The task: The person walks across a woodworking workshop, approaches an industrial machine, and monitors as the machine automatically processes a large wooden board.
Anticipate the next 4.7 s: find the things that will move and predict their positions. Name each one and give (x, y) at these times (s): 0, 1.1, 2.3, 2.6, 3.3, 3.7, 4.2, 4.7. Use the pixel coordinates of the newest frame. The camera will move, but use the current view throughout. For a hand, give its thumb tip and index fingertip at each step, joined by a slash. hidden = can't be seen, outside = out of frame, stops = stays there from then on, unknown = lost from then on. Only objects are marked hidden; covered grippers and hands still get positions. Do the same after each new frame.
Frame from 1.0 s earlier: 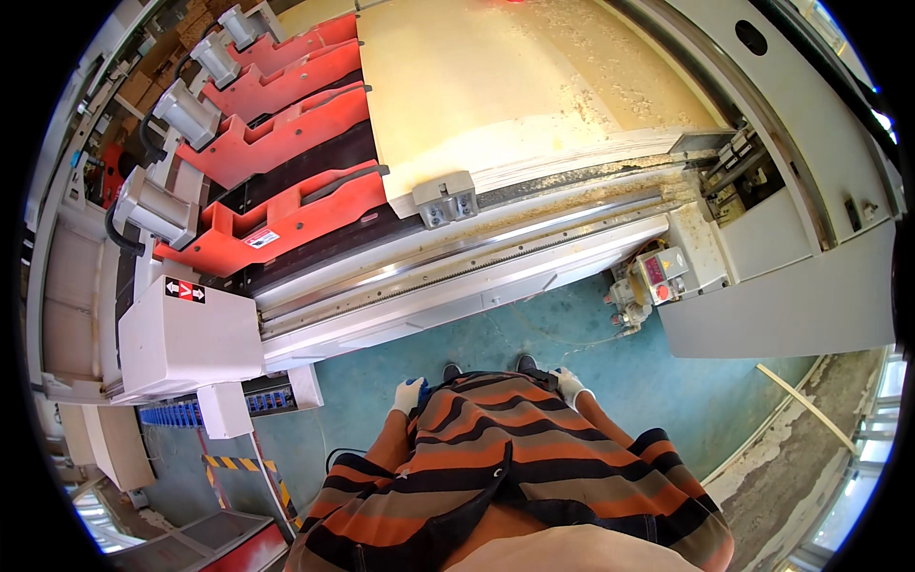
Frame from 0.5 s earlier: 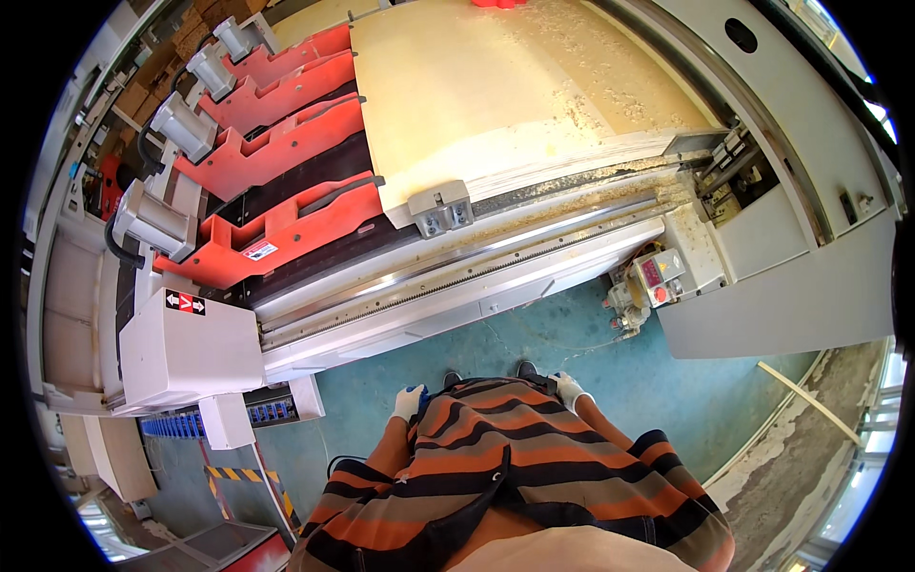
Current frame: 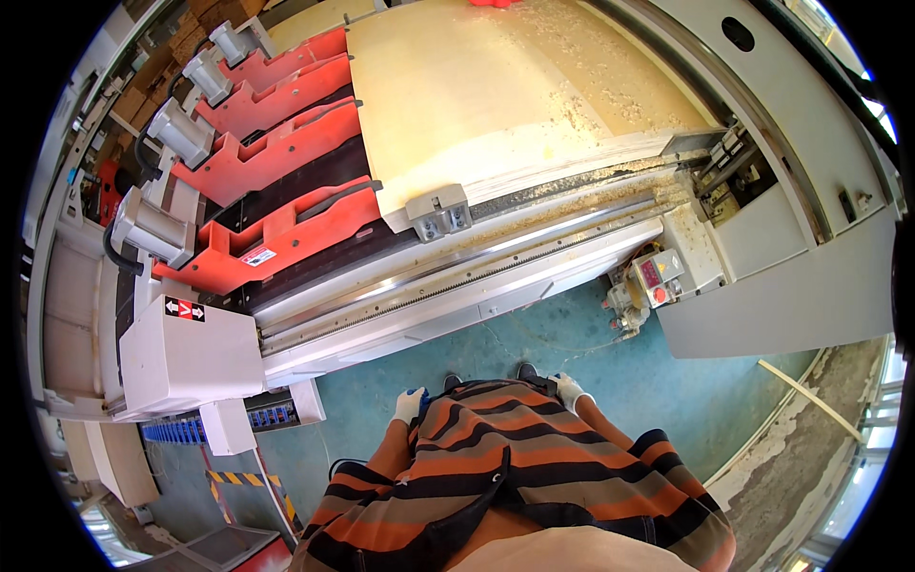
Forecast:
left hand: (425, 391)/(426, 394) (425, 388)/(427, 393) (427, 383)/(429, 389) (425, 386)/(427, 392) (425, 389)/(425, 393) (426, 385)/(427, 392) (424, 382)/(427, 387) (429, 352)/(427, 358)
right hand: (553, 391)/(546, 382) (552, 388)/(548, 384) (553, 381)/(553, 381) (550, 382)/(552, 381) (553, 389)/(545, 381) (553, 390)/(547, 381) (550, 381)/(555, 381) (551, 434)/(551, 433)

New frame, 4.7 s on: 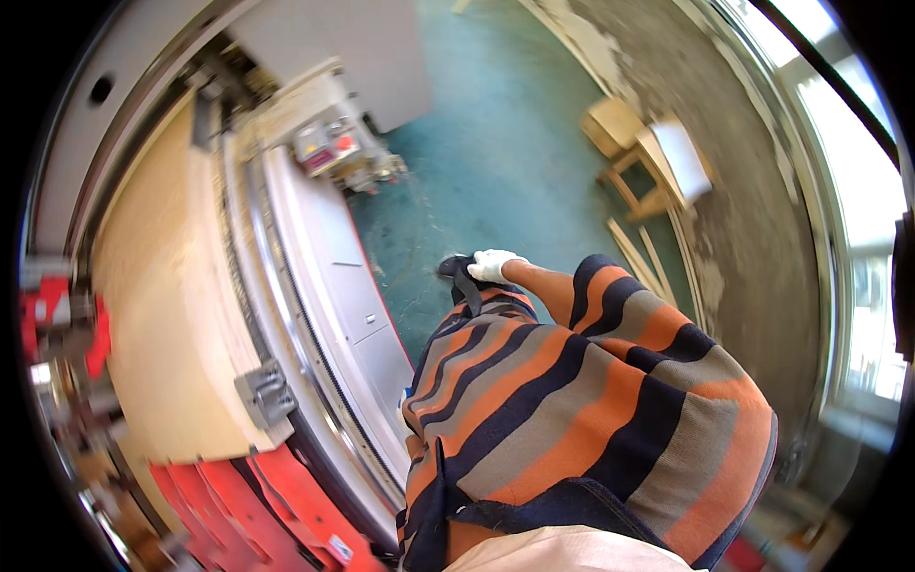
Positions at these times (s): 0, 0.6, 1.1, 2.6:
left hand: (408, 392)/(416, 392) (424, 364)/(430, 368) (468, 370)/(469, 373) (446, 421)/(452, 420)
right hand: (476, 269)/(480, 264) (570, 388)/(570, 386) (626, 339)/(620, 339) (523, 304)/(503, 297)

